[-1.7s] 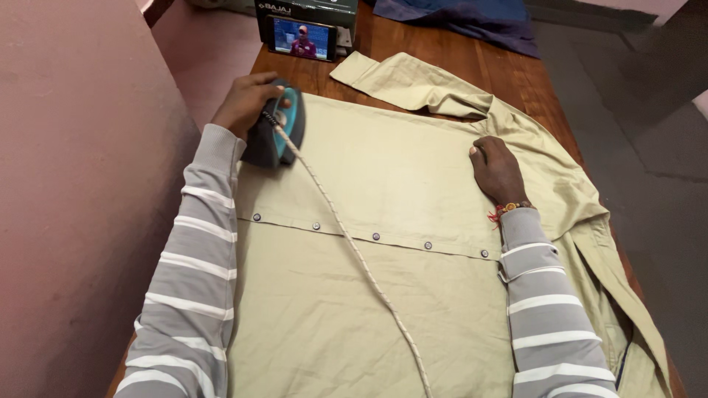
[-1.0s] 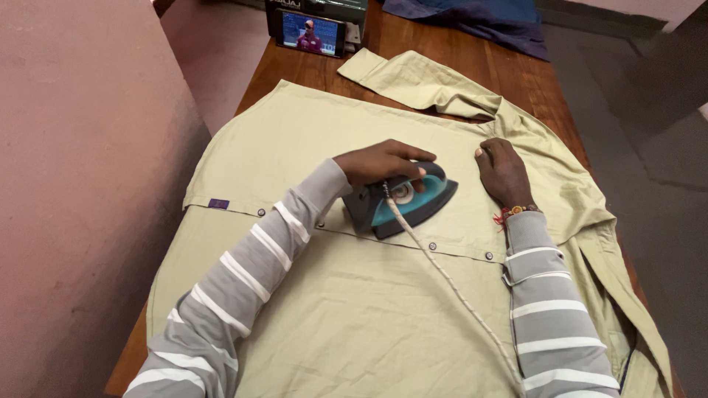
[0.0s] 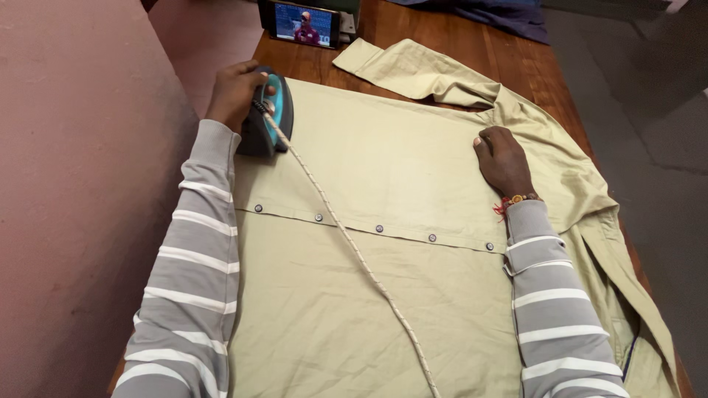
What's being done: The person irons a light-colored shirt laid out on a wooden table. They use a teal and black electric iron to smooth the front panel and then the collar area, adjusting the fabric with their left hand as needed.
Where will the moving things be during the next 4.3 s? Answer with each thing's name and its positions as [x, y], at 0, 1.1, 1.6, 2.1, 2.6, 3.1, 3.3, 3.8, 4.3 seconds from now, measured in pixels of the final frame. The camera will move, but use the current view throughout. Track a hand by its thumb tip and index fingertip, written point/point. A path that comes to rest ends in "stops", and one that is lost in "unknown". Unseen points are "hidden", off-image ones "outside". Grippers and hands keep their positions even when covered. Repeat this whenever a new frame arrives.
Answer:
teal and black electric iron: [267, 114] [310, 127] [272, 112] [282, 110] [283, 102] [279, 104] [279, 102] [281, 99] [278, 95]
pale green button-up shirt: [379, 240] [379, 240] [379, 240] [379, 240] [388, 235] [383, 235] [382, 234] [392, 228] [397, 223]
left hand: [264, 76]/[260, 62] [315, 92]/[318, 79] [268, 76]/[264, 63] [278, 69]/[277, 58] [283, 63]/[285, 53] [279, 63]/[284, 56] [277, 63]/[282, 57] [278, 61]/[282, 56] [274, 54]/[277, 49]
right hand: [476, 140]/[482, 135] [477, 141]/[483, 137] [477, 140]/[483, 134] [482, 135]/[489, 128] [487, 126]/[492, 118] [487, 139]/[495, 132] [506, 166]/[518, 159] [518, 176]/[533, 153] [520, 173]/[533, 151]

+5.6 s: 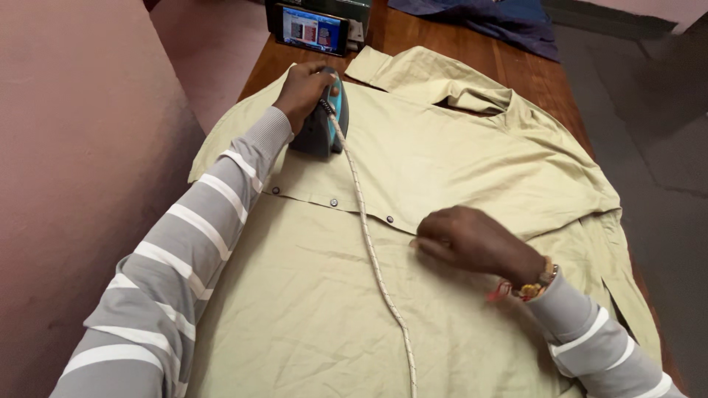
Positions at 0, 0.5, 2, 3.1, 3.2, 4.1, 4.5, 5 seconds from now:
teal and black electric iron: [325, 115] [328, 116] [275, 135] [351, 146] [354, 145] [522, 157] [508, 153] [419, 178]
left hand: [332, 76]/[337, 77] [334, 80]/[329, 67] [278, 99]/[279, 87] [321, 102]/[313, 105] [313, 118]/[301, 113] [304, 132]/[287, 111] [305, 133]/[287, 111] unknown
right hand: [421, 246]/[423, 240] [553, 214]/[568, 209] [477, 182]/[485, 161] [350, 147]/[376, 101] [362, 145]/[377, 101] [547, 145]/[556, 135] [521, 150]/[534, 133] [431, 160]/[431, 143]

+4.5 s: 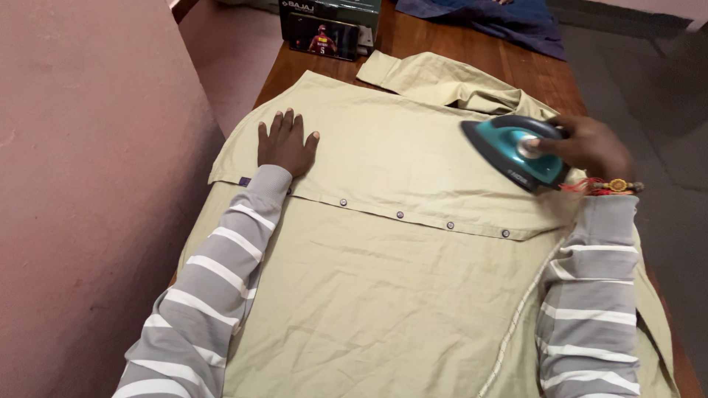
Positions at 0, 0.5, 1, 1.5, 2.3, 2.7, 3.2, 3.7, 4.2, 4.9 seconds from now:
teal and black electric iron: [518, 153] [429, 178] [524, 186] [532, 179] [408, 194] [444, 192] [397, 178] [505, 161] [382, 162] [337, 97]
right hand: [531, 150]/[545, 132] [440, 160]/[441, 144] [550, 166]/[548, 157] [553, 158]/[554, 146] [422, 177]/[411, 159] [459, 179]/[448, 160] [411, 161]/[410, 143] [518, 136]/[536, 133] [396, 144]/[395, 126] [341, 71]/[352, 64]

